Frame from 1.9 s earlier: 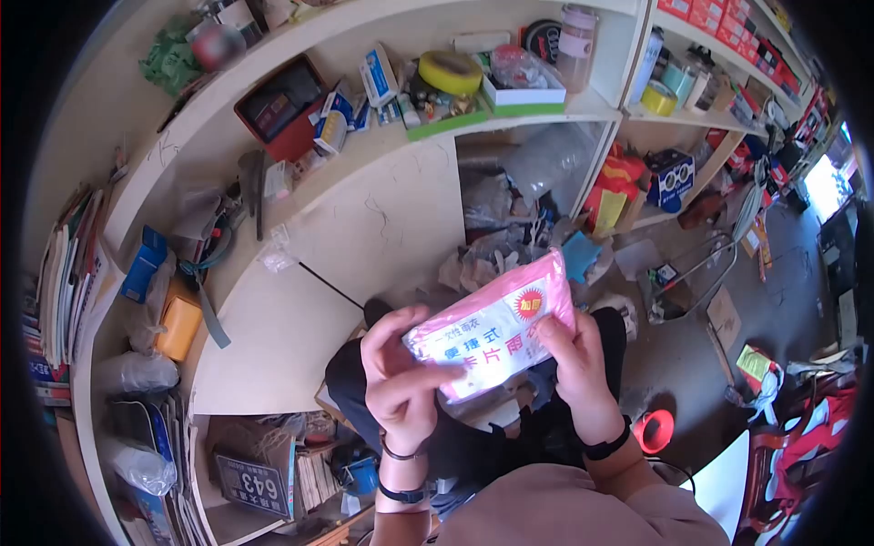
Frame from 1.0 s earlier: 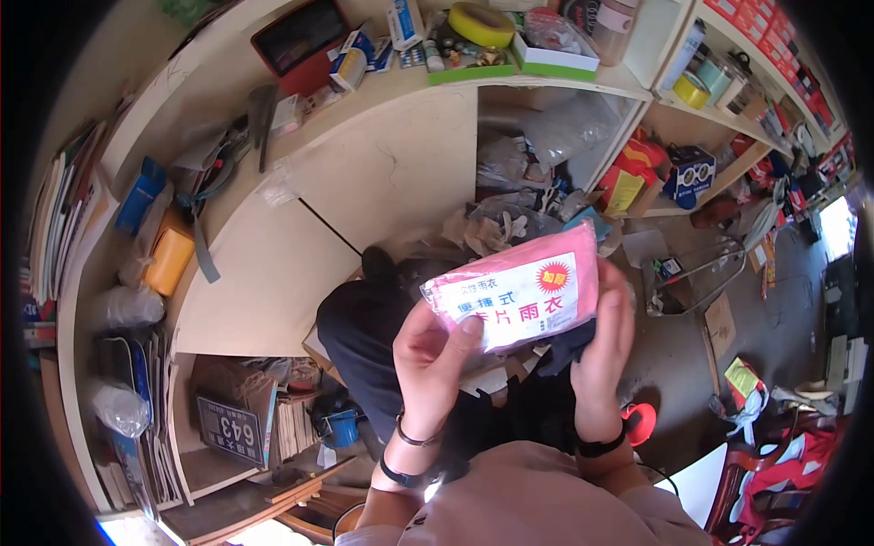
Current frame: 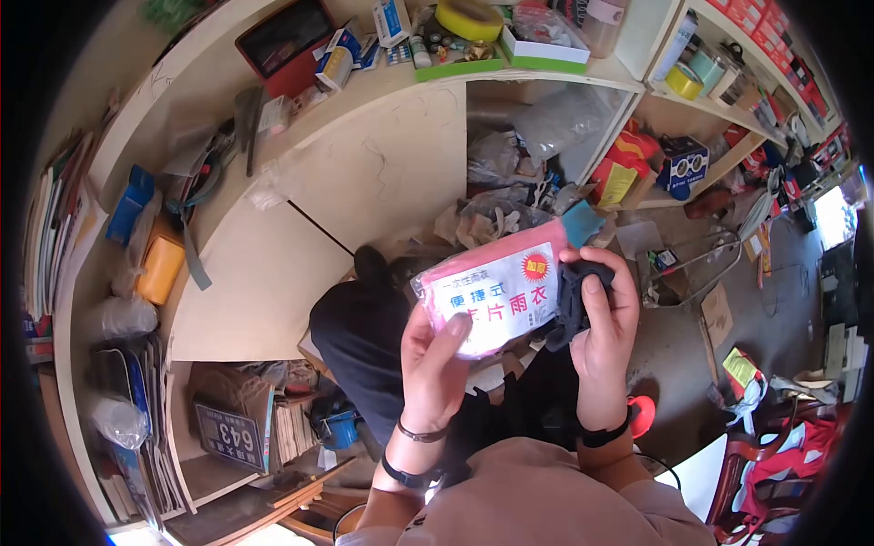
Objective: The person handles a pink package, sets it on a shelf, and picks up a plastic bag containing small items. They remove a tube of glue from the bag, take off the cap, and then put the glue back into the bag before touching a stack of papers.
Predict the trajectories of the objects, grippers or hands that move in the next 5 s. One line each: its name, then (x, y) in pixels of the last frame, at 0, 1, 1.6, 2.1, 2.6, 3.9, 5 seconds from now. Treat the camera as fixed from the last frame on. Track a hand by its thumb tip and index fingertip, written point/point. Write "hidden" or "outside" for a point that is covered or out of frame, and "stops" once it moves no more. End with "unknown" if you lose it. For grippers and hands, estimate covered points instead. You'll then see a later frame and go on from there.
pink raincoat package: (494, 289) (502, 305) (511, 306) (514, 309) (518, 327) (488, 289) (469, 320)
dark cloth: (576, 300) (568, 297) (607, 313) (612, 327) (551, 301) (582, 288) (592, 313)
left hand: (463, 327)/(457, 283) (478, 312)/(496, 288) (474, 318)/(494, 289) (484, 327)/(493, 298) (499, 342)/(506, 308) (433, 308)/(472, 282) (426, 318)/(493, 277)
right hand: (588, 279)/(584, 253) (559, 281)/(562, 265) (603, 297)/(613, 273) (604, 325)/(631, 299) (555, 294)/(561, 274) (589, 275)/(597, 256) (582, 345)/(619, 284)

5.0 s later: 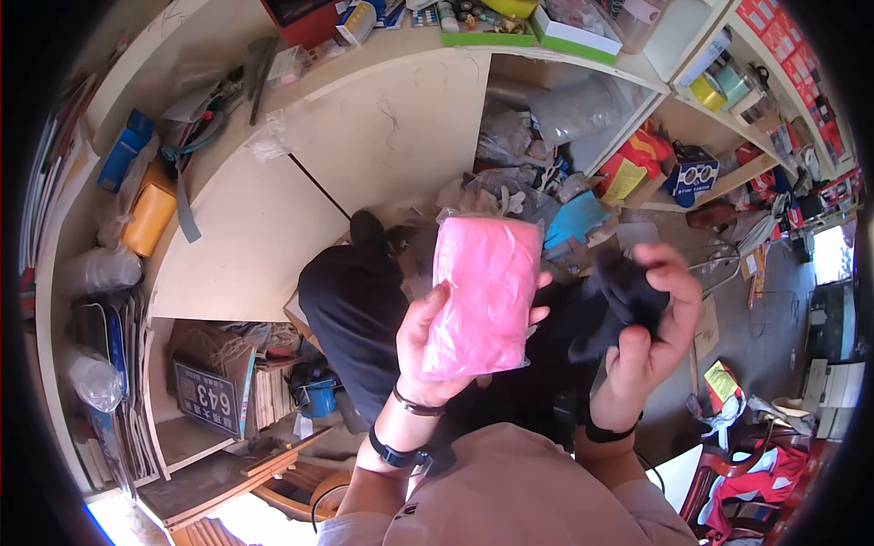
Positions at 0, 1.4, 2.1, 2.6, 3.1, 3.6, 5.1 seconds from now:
pink raincoat package: (482, 295) (512, 335) (508, 324) (504, 325) (506, 325) (507, 325) (510, 313)
dark cloth: (624, 300) (581, 275) (563, 272) (589, 274) (564, 301) (551, 295) (574, 333)
left hand: (438, 288)/(510, 252) (499, 335)/(514, 292) (493, 324)/(512, 288) (485, 317)/(503, 276) (492, 304)/(511, 260) (493, 303)/(514, 273) (467, 290)/(487, 259)
right hand: (613, 334)/(652, 274) (555, 259)/(579, 239) (541, 262)/(558, 248) (571, 265)/(587, 258) (530, 285)/(545, 274) (525, 280)/(538, 266) (561, 299)/(562, 288)

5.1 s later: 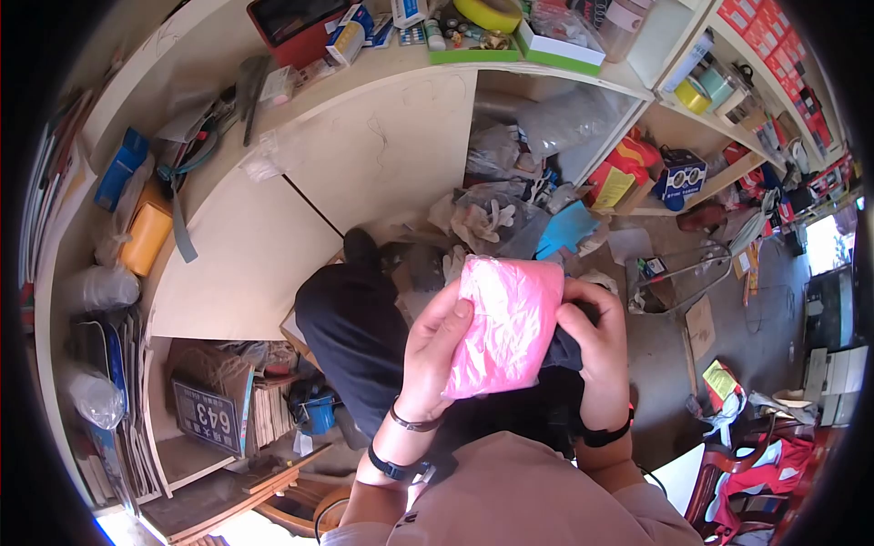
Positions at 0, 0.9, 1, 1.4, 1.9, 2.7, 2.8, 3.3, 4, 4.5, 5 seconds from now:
pink raincoat package: (503, 325) (500, 336) (500, 339) (485, 348) (480, 345) (490, 337) (490, 333) (493, 335) (487, 347) (484, 336) (469, 316)
dark cloth: (565, 341) (583, 334) (573, 347) (583, 319) (550, 328) (553, 317) (554, 335) (555, 306) (554, 337) (571, 362) (537, 364)
left hand: (460, 305)/(478, 274) (511, 333)/(512, 301) (511, 331)/(513, 298) (472, 331)/(481, 312) (479, 334)/(484, 311) (493, 325)/(499, 302) (492, 323)/(498, 301) (496, 317)/(498, 303) (490, 314)/(492, 291) (481, 301)/(485, 285) (443, 279)/(461, 271)
right hand: (551, 309)/(552, 298) (553, 336)/(575, 316) (541, 348)/(562, 326) (562, 305)/(577, 291) (531, 320)/(541, 302) (528, 304)/(542, 290) (524, 320)/(536, 308) (539, 292)/(547, 282) (523, 344)/(528, 326) (546, 380)/(546, 366) (519, 370)/(520, 356)

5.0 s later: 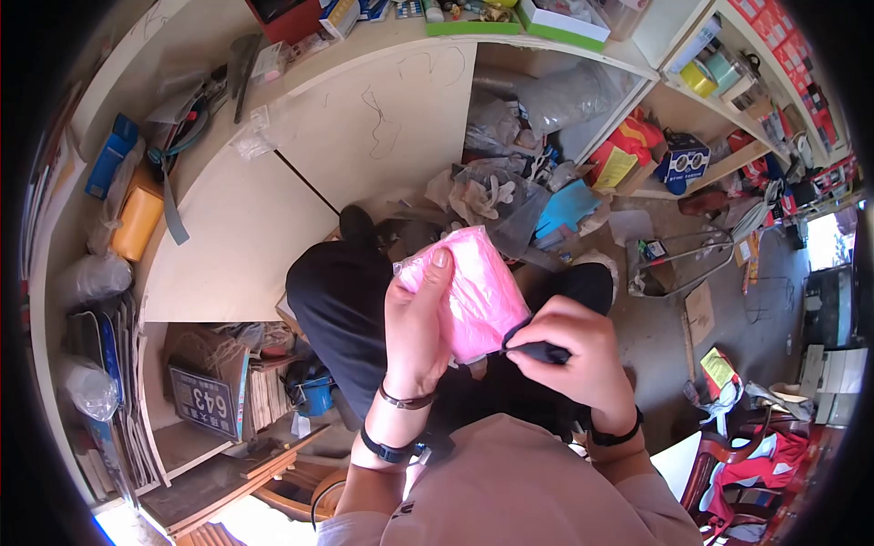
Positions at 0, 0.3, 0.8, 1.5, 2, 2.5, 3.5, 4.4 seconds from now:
pink raincoat package: (466, 293) (476, 298) (494, 284) (504, 311) (499, 300) (492, 306) stops
dark cloth: (538, 345) (548, 329) (560, 300) (560, 317) (566, 329) (561, 332) (520, 271) (539, 267)
left hand: (438, 253)/(457, 245) (468, 268)/(473, 238) (466, 272)/(493, 267) (514, 318)/(520, 292) (478, 323)/(466, 283) (423, 304)/(474, 279) (439, 287)/(477, 273) (482, 297)/(489, 274)
right hand: (519, 352)/(519, 337) (519, 327)/(519, 316) (533, 293)/(545, 281) (525, 291)/(538, 263) (575, 277)/(580, 283) (571, 274)/(575, 285) (517, 289)/(520, 273) (524, 266)/(534, 253)

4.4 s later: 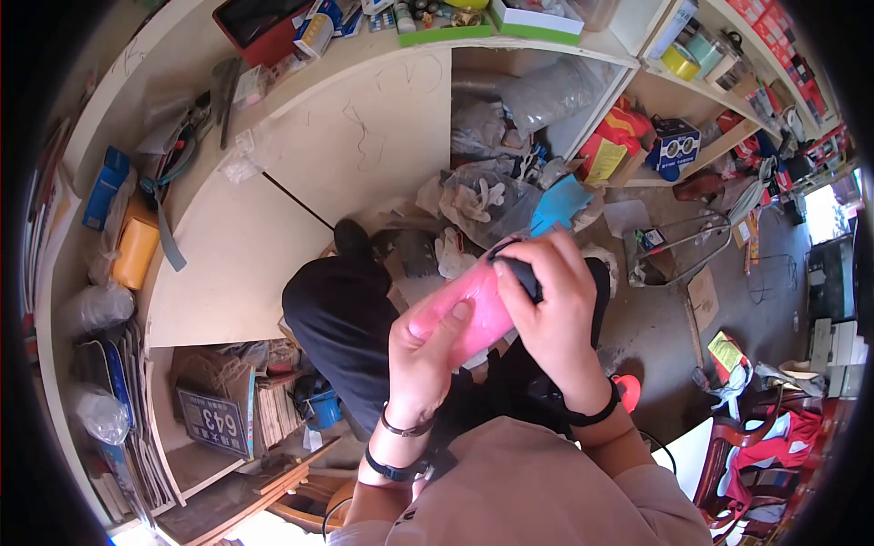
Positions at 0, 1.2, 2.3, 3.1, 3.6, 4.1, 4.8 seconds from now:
pink raincoat package: (471, 307) (479, 301) (480, 300) (491, 283) (486, 293) (500, 298) (493, 283)
dark cloth: (518, 270) (552, 278) (567, 294) (477, 296) (480, 301) (560, 291) (541, 299)
left hand: (463, 304)/(470, 280) (424, 290)/(452, 268) (386, 274)/(458, 258) (475, 316)/(477, 276) (480, 326)/(490, 293) (477, 330)/(474, 276) (469, 321)/(477, 282)
right hand: (503, 270)/(511, 257) (530, 273)/(538, 262) (554, 266)/(550, 257) (475, 306)/(474, 289) (481, 314)/(479, 296) (550, 275)/(558, 268) (527, 279)/(534, 269)

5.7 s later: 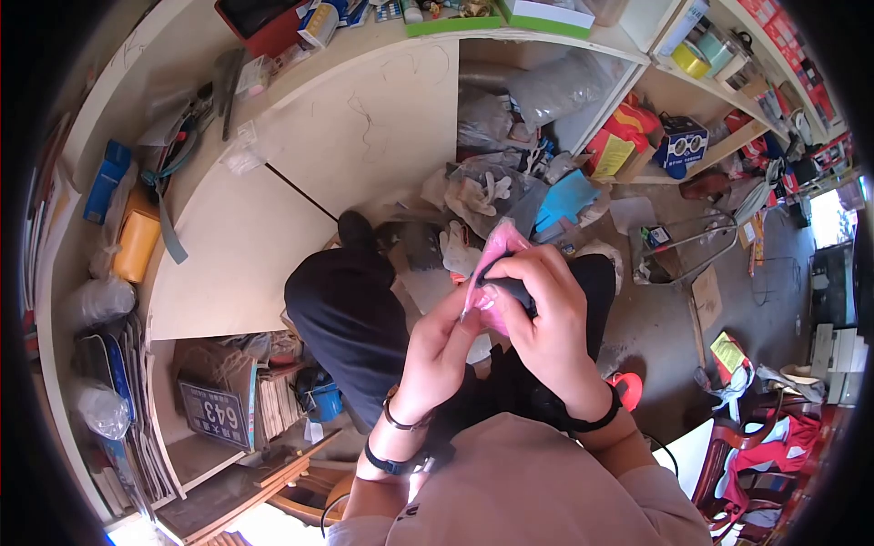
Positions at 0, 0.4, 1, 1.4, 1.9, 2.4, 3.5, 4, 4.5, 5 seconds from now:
pink raincoat package: (500, 277) (503, 295) (499, 302) (482, 288) (492, 262) (491, 293) (486, 282) (475, 275) (484, 273) (475, 282)
dark cloth: (508, 284) (555, 286) (542, 287) (549, 279) (544, 335) (567, 335) (498, 278) (490, 280) (458, 286) (528, 276)
left hand: (476, 314)/(491, 284) (468, 317)/(481, 282) (457, 313)/(479, 292) (432, 310)/(450, 282) (499, 349)/(516, 308) (414, 288)/(453, 268) (421, 281)/(451, 261) (417, 287)/(446, 275) (422, 290)/(449, 267) (409, 278)/(452, 262)
right hand: (495, 289)/(502, 272) (536, 277)/(544, 266) (526, 289)/(525, 274) (534, 268)/(538, 260) (551, 270)/(530, 243) (561, 277)/(541, 254) (491, 288)/(492, 272) (478, 285)/(484, 271) (451, 293)/(451, 279) (514, 258)/(520, 250)

